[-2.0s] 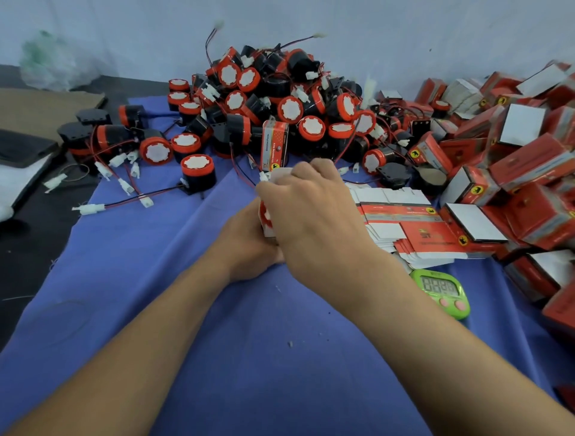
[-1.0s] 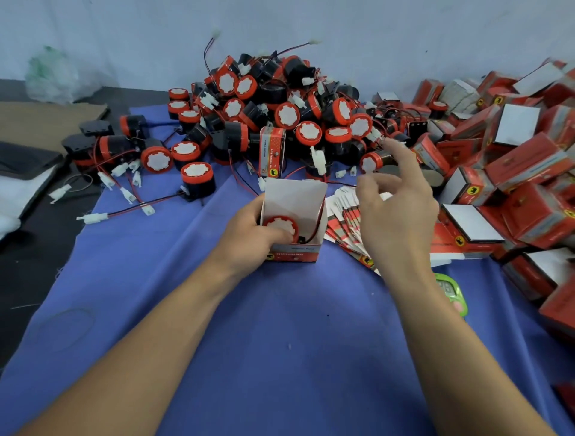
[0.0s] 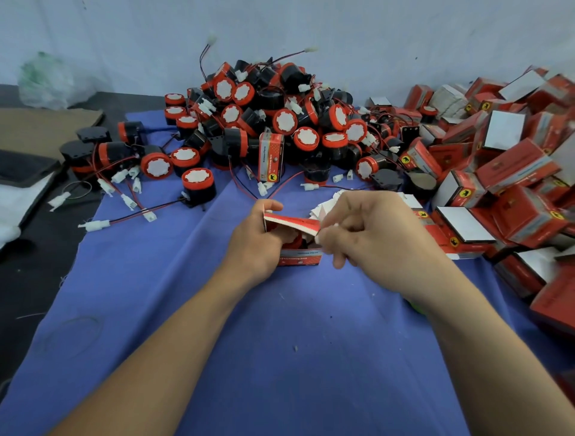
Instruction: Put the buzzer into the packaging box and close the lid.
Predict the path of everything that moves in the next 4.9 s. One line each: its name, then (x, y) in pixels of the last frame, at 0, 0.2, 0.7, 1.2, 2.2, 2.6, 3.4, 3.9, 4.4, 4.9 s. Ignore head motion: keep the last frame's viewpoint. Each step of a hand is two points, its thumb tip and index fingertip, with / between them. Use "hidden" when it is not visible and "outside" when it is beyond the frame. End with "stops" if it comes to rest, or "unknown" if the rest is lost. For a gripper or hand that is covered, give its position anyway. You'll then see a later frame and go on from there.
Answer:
red cardboard packaging box: (295, 243) (294, 231) (296, 233) (294, 231) (300, 235) (299, 232) (298, 235) (295, 232) (292, 232) (303, 238)
left hand: (291, 221)/(285, 209) (287, 213)/(282, 212) (285, 226)/(287, 210) (287, 226)/(289, 211) (294, 228)/(312, 208) (300, 232)/(296, 206) (312, 235)/(287, 216) (300, 231)/(276, 220) (298, 226)/(254, 187) (302, 234)/(297, 200)
right hand: (326, 233)/(326, 236) (315, 263)/(318, 264) (323, 216)/(325, 214) (312, 220)/(306, 221) (325, 222)/(319, 225) (320, 224)/(312, 225) (322, 218)/(308, 234) (316, 224)/(297, 217) (313, 226)/(298, 217) (315, 236)/(307, 221)

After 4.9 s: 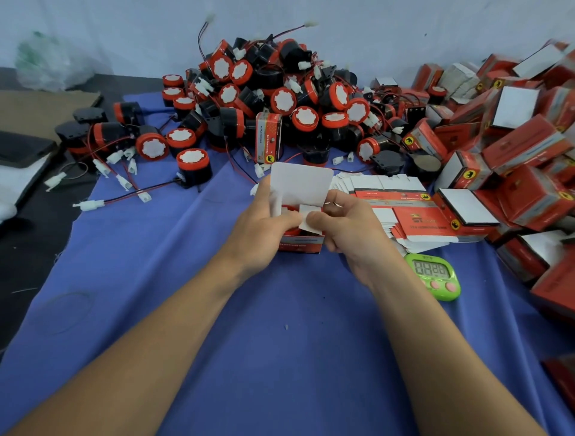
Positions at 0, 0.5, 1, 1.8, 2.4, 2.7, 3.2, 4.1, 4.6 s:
red cardboard packaging box: (298, 218) (296, 221) (293, 231) (293, 232) (297, 236) (298, 237) (302, 238) (304, 230) (304, 236)
left hand: (296, 214)/(293, 180) (281, 223)/(299, 194) (281, 223)/(294, 203) (267, 226)/(294, 214) (288, 237)/(295, 207) (290, 249)/(295, 211) (294, 232)/(295, 210) (299, 253)/(298, 202) (293, 260)/(297, 207)
right hand: (310, 217)/(303, 202) (319, 210)/(303, 213) (301, 216)/(295, 206) (332, 239)/(298, 217) (306, 236)/(299, 205) (309, 235)/(299, 211) (318, 225)/(304, 214) (305, 238)/(304, 213) (315, 215)/(310, 206)

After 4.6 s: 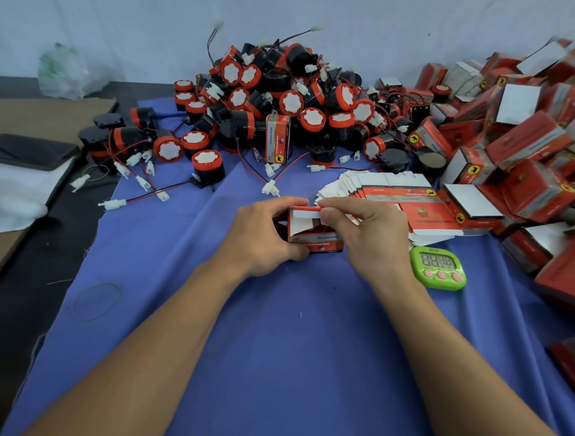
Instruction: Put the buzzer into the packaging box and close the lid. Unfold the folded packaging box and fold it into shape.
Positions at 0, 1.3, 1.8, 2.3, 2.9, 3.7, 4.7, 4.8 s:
red cardboard packaging box: (314, 230) (314, 235) (323, 234) (323, 237) outside (510, 254) (454, 239) (471, 234)
red cardboard packaging box: (413, 207) (413, 207) (413, 207) (413, 207) (413, 207) (310, 184) (302, 200) (306, 201)
left hand: (304, 254)/(307, 204) (299, 228)/(313, 221) (319, 236)/(322, 199) (318, 261)/(331, 199) (302, 201)/(297, 182) (289, 187)/(291, 165) (261, 193)/(278, 192) (266, 193)/(282, 194)
right hand: (325, 210)/(320, 202) (328, 243)/(316, 222) (322, 237)/(334, 201) (324, 265)/(329, 224) (382, 173)/(400, 151) (349, 185)/(333, 177) (426, 267)/(433, 207) (455, 262)/(462, 206)

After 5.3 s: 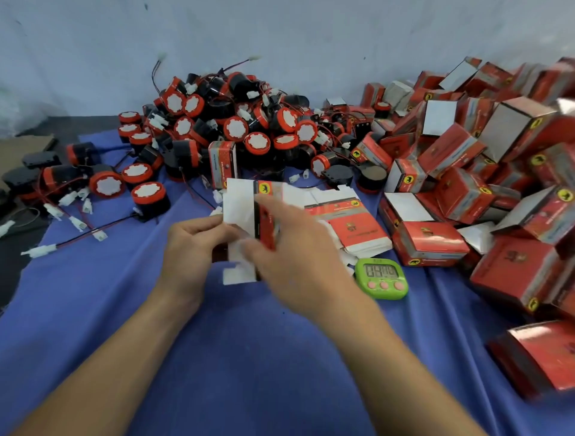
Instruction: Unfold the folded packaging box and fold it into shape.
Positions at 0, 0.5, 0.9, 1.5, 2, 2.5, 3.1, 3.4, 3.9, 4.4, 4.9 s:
red cardboard packaging box: (256, 225) (255, 233) (262, 241) (270, 247) (243, 239) (256, 246) (273, 242) (270, 250) (262, 250) (265, 250) (257, 265)
left hand: (234, 230)/(248, 225) (234, 243)/(256, 220) (231, 248)/(257, 224) (267, 231)/(261, 219) (237, 225)/(245, 213) (250, 234)/(256, 216) (266, 232)/(271, 204) (257, 240)/(273, 218) (251, 237)/(263, 223) (257, 236)/(252, 195) (259, 241)/(265, 222)
right hand: (247, 239)/(251, 196) (274, 224)/(267, 192) (286, 228)/(276, 205) (286, 237)/(277, 247) (260, 241)/(248, 226) (263, 243)/(251, 226) (287, 228)/(273, 228) (280, 245)/(265, 226) (269, 249)/(262, 232) (268, 239)/(267, 222) (266, 244)/(259, 243)

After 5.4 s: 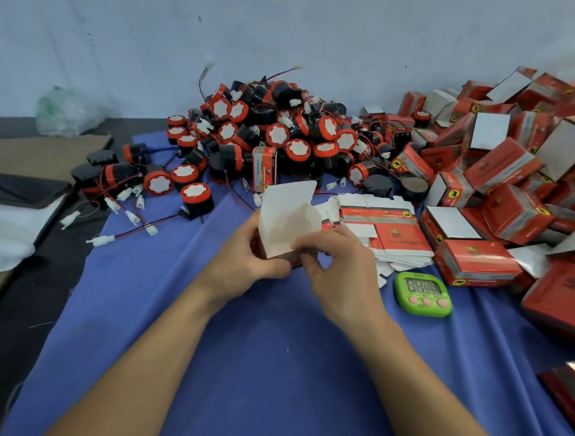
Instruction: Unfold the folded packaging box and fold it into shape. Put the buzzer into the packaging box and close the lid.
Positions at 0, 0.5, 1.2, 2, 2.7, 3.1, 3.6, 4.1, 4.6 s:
red cardboard packaging box: (287, 227) (272, 228) (275, 226) (274, 226) (273, 226) (274, 225) (285, 233) stops
red and black wired buzzer: (378, 185) (374, 178) (376, 155) (316, 258) (330, 250) (320, 238) (287, 236) (281, 250) (278, 244)
left hand: (289, 263)/(290, 220) (270, 265)/(269, 227) (273, 263)/(271, 219) (272, 265)/(272, 225) (272, 264)/(269, 224) (273, 264)/(270, 223) (294, 270)/(291, 233) (287, 277)/(290, 242) (283, 271)/(283, 229)
right hand: (307, 253)/(292, 244) (356, 194)/(376, 178) (376, 164)/(382, 140) (324, 237)/(321, 253) (356, 228)/(350, 232) (318, 256)/(317, 211) (274, 246)/(297, 226) (284, 252)/(283, 250) (351, 220)/(348, 227)

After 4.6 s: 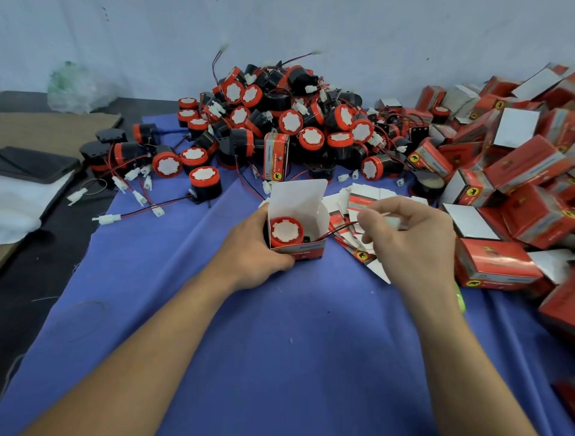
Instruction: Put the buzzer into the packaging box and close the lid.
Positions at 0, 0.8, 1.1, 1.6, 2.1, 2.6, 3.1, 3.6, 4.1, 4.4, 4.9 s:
red cardboard packaging box: (297, 225) (300, 235) (297, 235) (298, 236) (304, 235) (306, 238) (305, 237) (306, 245) (311, 257) (310, 261) (311, 263)
red and black wired buzzer: (287, 232) (293, 238) (294, 238) (293, 240) (295, 241) (294, 241) (293, 242) (301, 251) hidden hidden hidden
left hand: (290, 260)/(292, 218) (292, 272)/(300, 229) (291, 271)/(302, 227) (294, 271)/(303, 229) (295, 276)/(304, 236) (300, 275)/(306, 235) (294, 278)/(305, 237) (295, 245)/(308, 230) (297, 245)/(311, 232) (281, 257)/(313, 252) (308, 264)/(317, 238)
right hand: (365, 211)/(362, 218) (332, 215)/(330, 211) (326, 218)/(323, 230) (330, 232)/(335, 239) (329, 262)/(316, 235) (359, 220)/(356, 200) (305, 240)/(309, 220) (326, 237)/(308, 222) (326, 246)/(317, 232) (344, 260)/(316, 250) (322, 262)/(314, 236)

